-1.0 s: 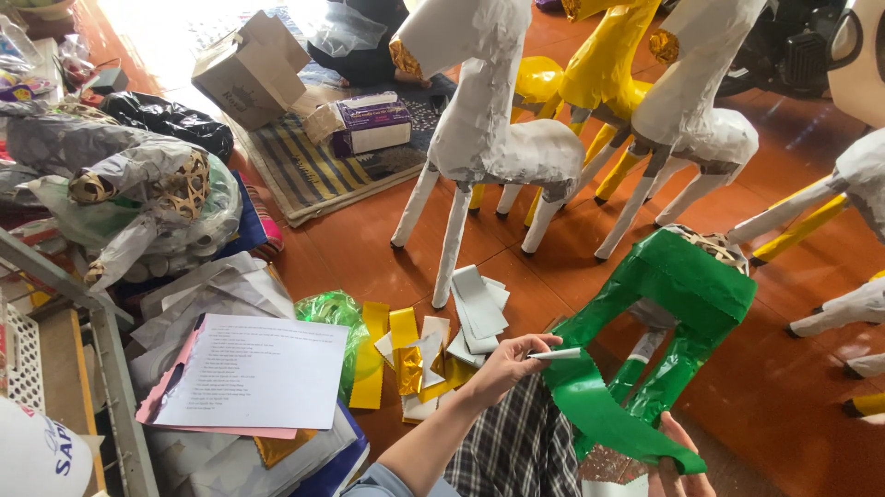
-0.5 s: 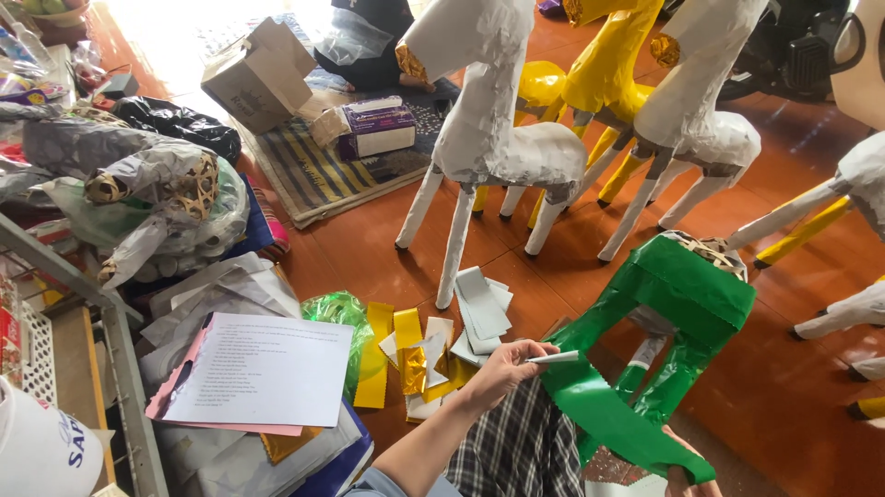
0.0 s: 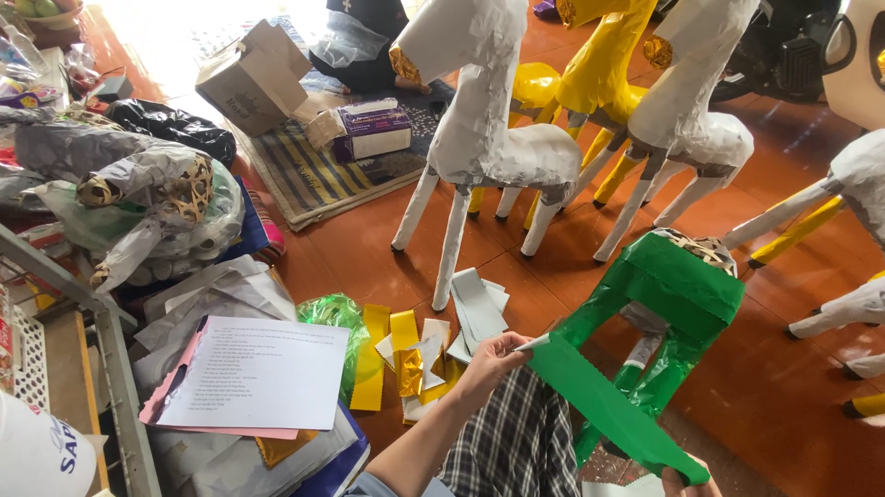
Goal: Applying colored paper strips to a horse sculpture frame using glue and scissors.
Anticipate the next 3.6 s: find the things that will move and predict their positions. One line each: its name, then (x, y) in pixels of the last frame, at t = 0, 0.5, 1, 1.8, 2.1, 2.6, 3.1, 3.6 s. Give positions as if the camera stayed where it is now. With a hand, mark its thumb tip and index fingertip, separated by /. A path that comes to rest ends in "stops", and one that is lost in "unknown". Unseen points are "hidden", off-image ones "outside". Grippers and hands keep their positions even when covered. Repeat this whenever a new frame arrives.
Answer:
right hand: (669, 473)/(675, 457) (680, 470)/(684, 460) (679, 466)/(688, 461) (676, 469)/(682, 467) (677, 473)/(684, 467) (676, 475)/(681, 471) (671, 476)/(674, 476) (669, 483)/(670, 486)

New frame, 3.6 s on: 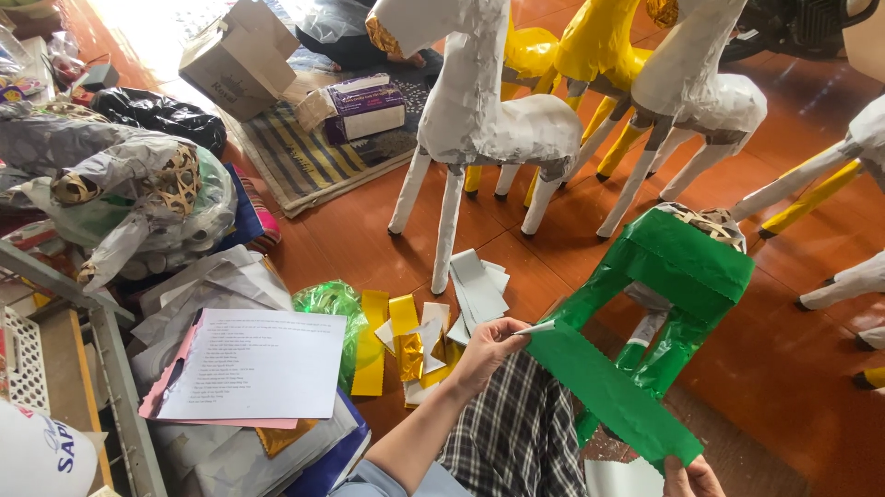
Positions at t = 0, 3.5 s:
right hand: (676, 463)/(678, 465) (693, 450)/(688, 449)

